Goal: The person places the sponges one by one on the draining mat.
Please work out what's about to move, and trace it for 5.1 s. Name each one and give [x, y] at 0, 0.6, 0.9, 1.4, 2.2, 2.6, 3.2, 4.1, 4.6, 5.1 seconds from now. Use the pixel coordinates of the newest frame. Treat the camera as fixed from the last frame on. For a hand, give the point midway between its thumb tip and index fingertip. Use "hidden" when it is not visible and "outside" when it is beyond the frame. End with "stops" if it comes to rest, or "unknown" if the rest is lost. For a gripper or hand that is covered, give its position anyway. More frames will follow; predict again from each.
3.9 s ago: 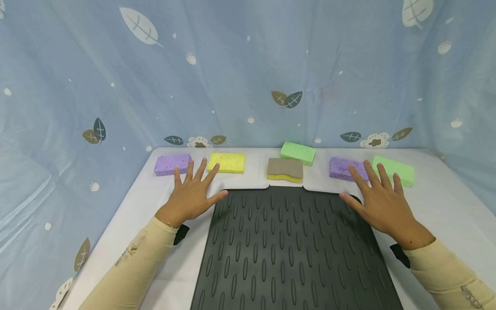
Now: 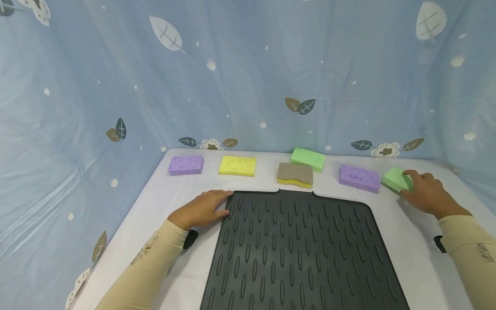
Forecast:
light green sponge: [399, 180] [401, 179] [401, 178] [388, 182] [372, 191] [365, 193] [356, 202] [349, 214] stops
right hand: [407, 184] [409, 181] [409, 181] [394, 185] [377, 193] [369, 197] [359, 207] [352, 218] stops

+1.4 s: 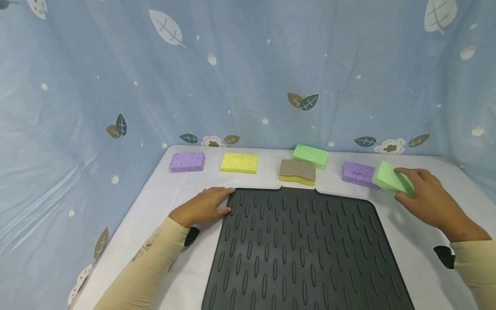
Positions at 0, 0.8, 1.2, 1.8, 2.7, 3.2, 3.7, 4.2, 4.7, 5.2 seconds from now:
light green sponge: [393, 179] [376, 188] [369, 191] [360, 200] [353, 212] stops
right hand: [399, 182] [382, 191] [373, 195] [362, 204] [355, 215] [355, 218] [355, 218] [354, 219] [351, 213] [365, 198]

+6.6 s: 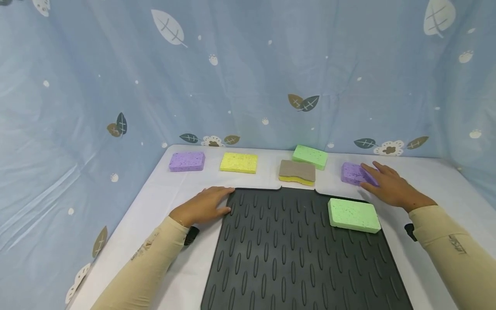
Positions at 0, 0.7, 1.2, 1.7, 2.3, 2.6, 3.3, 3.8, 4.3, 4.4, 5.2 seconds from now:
purple sponge: [362, 175] [359, 175] [359, 175] [364, 175] [366, 181] [368, 186] [365, 213] [361, 235] [361, 246] stops
right hand: [361, 175] [360, 177] [361, 178] [364, 177] [366, 184] [368, 189] [361, 215] [356, 240] [357, 253] stops

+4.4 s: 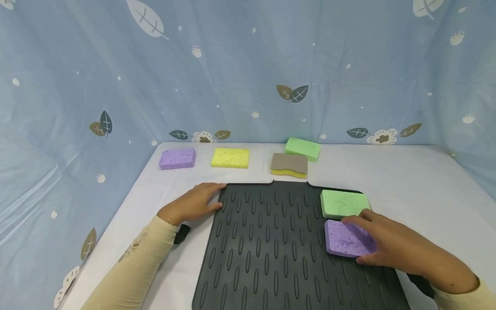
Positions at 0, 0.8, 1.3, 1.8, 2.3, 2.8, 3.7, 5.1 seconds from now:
right hand: [348, 247] [348, 250] [347, 249] [338, 225] [315, 179] [300, 167] [284, 167] [279, 168]

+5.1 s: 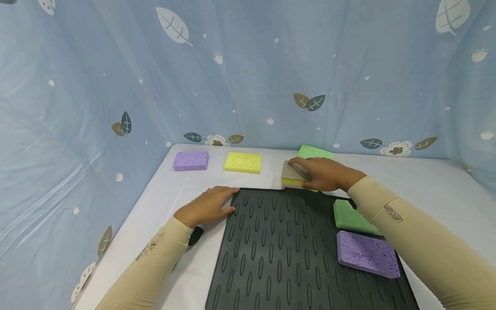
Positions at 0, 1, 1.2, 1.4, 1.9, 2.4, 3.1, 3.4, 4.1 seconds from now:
yellow sponge with gray-brown scouring top: [300, 175] [304, 201] [305, 204] [305, 207] stops
right hand: [294, 175] [299, 204] [300, 208] [301, 211] [302, 214] [302, 214] [302, 194] [304, 180] [317, 167]

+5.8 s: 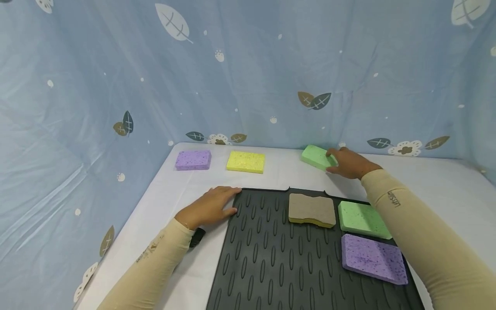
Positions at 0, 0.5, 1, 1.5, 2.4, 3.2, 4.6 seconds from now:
light green sponge: [319, 158] [322, 163] [327, 163] [327, 175] [317, 226] [313, 245] [312, 245]
right hand: [327, 164] [330, 167] [337, 170] [340, 184] [334, 238] [326, 257] [394, 217]

